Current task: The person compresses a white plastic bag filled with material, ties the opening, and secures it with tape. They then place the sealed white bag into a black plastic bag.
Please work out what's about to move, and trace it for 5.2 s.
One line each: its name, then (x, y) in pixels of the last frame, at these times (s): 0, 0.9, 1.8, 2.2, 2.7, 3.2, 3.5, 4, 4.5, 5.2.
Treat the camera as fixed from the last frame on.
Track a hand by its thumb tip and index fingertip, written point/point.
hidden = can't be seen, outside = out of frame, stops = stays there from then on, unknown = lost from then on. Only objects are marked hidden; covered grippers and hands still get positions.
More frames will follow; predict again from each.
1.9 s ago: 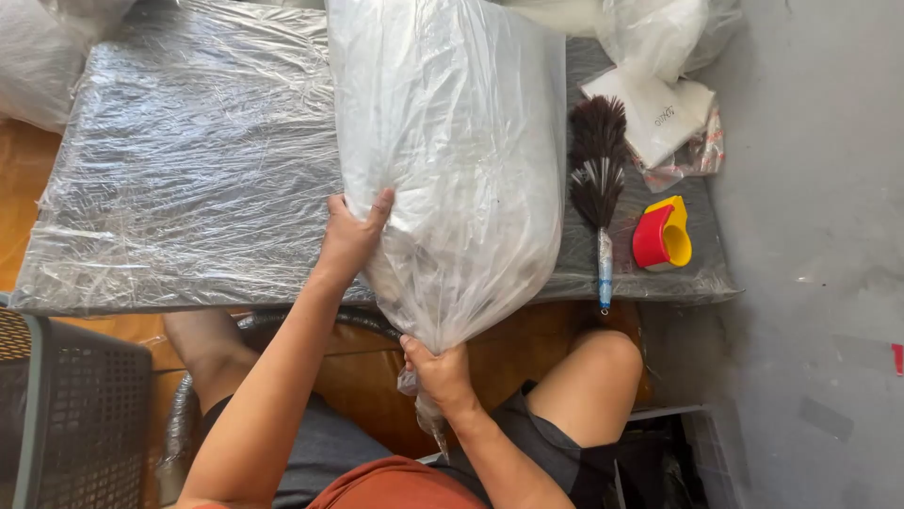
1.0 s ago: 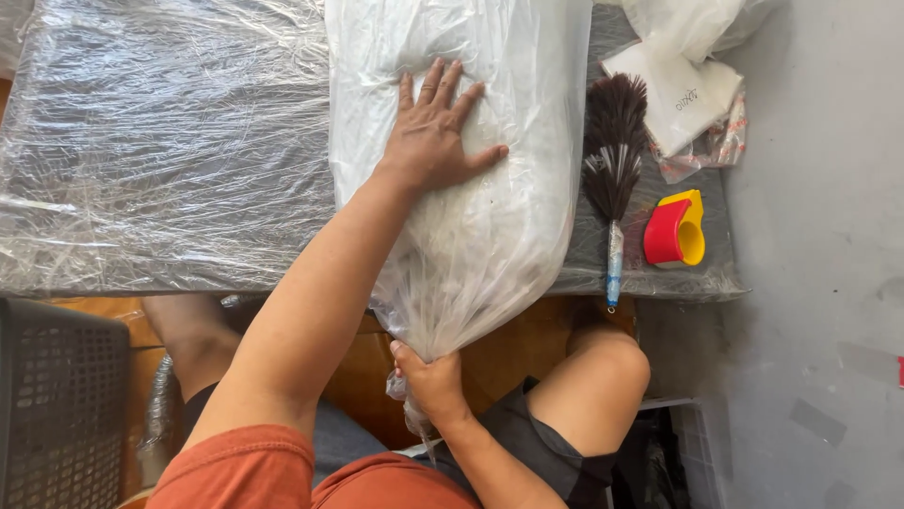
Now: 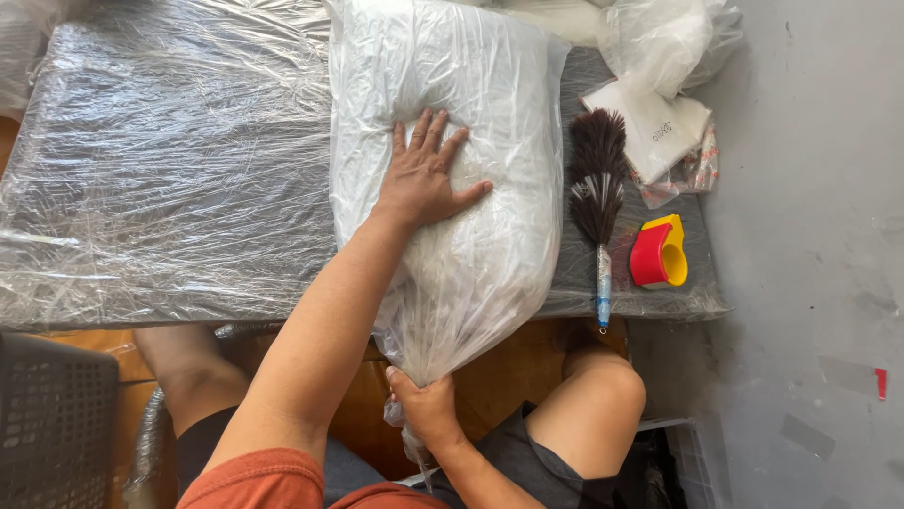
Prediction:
white stuffed plastic bag: (444, 177) (450, 184) (448, 186) (447, 185) (446, 187) (444, 184) (442, 183) (451, 185) (448, 204) (445, 200)
left hand: (492, 186)/(466, 128) (495, 191)/(467, 135) (490, 198)/(464, 143) (488, 199)/(463, 145) (490, 190)/(457, 147) (555, 234)/(538, 177) (549, 237)/(533, 182) (534, 198)/(516, 138) (503, 191)/(485, 138) (500, 193)/(482, 141)
right hand: (391, 370)/(400, 378) (405, 375)/(411, 387) (398, 378)/(412, 380) (397, 379)/(410, 373) (393, 376)/(406, 382) (399, 383)/(405, 380) (400, 384)/(406, 378) (400, 373)/(415, 378) (396, 378)/(407, 358) (394, 376)/(408, 357)

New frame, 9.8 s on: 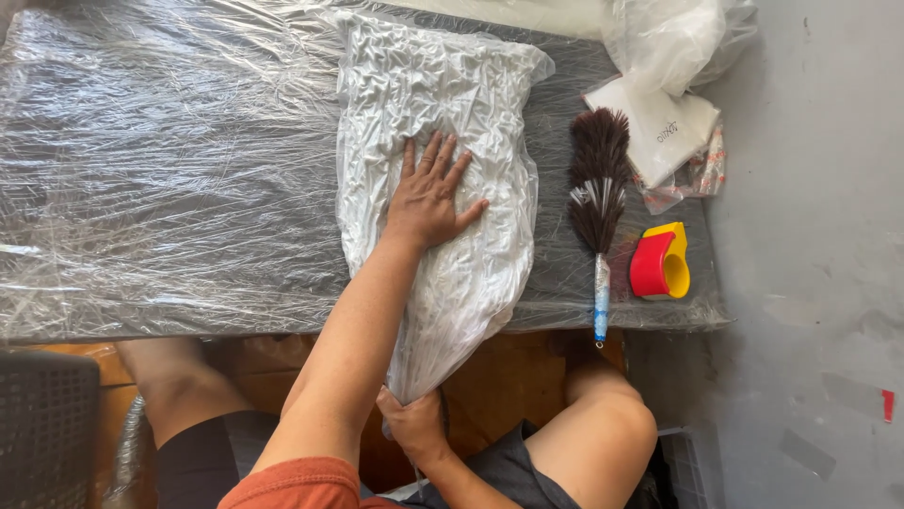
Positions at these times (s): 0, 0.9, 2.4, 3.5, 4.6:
left hand: (488, 201)/(471, 149) (488, 199)/(471, 148) (487, 201)/(469, 150) (487, 200)/(469, 150) (470, 36)/(441, 12)

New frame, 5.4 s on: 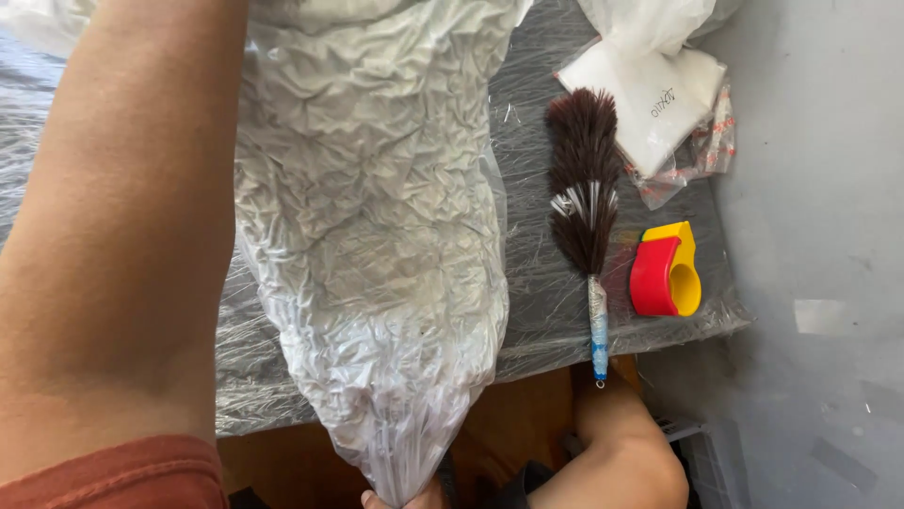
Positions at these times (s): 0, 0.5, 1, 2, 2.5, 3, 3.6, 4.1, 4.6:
white stuffed plastic bag: (392, 270) (382, 300) (396, 303) (392, 293) (393, 294) (384, 275) (386, 278) (384, 291) (380, 296)

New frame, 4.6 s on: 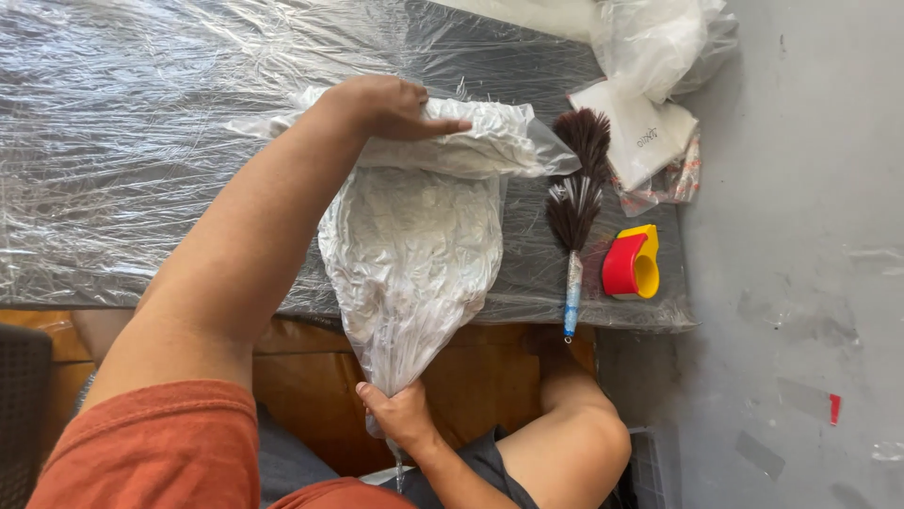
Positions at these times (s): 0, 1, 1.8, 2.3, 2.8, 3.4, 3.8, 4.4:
white stuffed plastic bag: (412, 215) (414, 230) (420, 226) (421, 253) (422, 279) (421, 257) (421, 214) (411, 203)
left hand: (464, 131)/(423, 99) (450, 223)/(450, 108) (435, 200)/(453, 151) (436, 285)/(457, 236) (454, 366)/(459, 308) (462, 299)/(452, 213) (449, 191)/(437, 107) (464, 178)/(462, 90)

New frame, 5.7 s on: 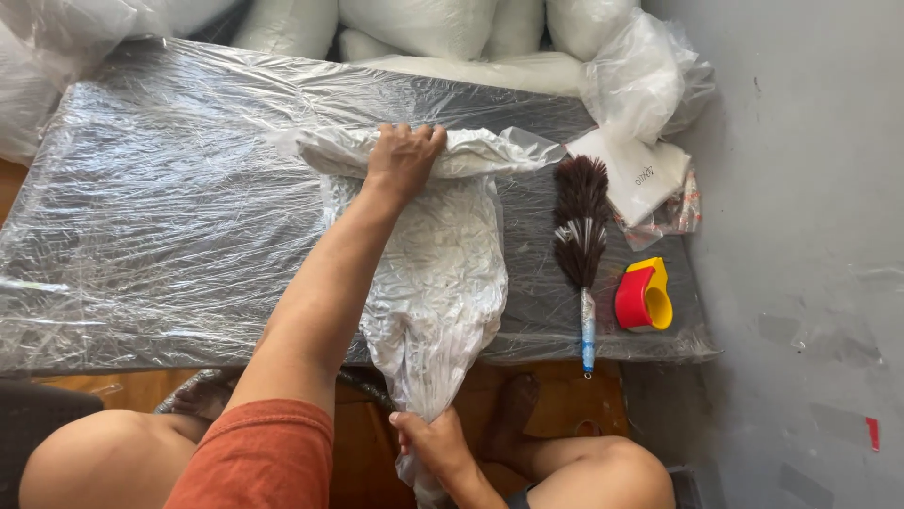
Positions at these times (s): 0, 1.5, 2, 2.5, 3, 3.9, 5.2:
white stuffed plastic bag: (431, 247) (413, 242) (408, 241) (411, 235) (419, 233) (406, 239) (406, 230)
left hand: (417, 152)/(438, 126) (441, 269)/(419, 211) (441, 271)/(417, 216) (379, 179)/(385, 94) (358, 156)/(367, 123) (383, 338)/(348, 335) (380, 268)/(374, 275)
right hand: (395, 415)/(407, 432) (388, 414)/(395, 431) (384, 413)/(391, 434) (383, 409)/(392, 421) (377, 410)/(384, 426) (377, 410)/(381, 417) (364, 388)/(373, 409)

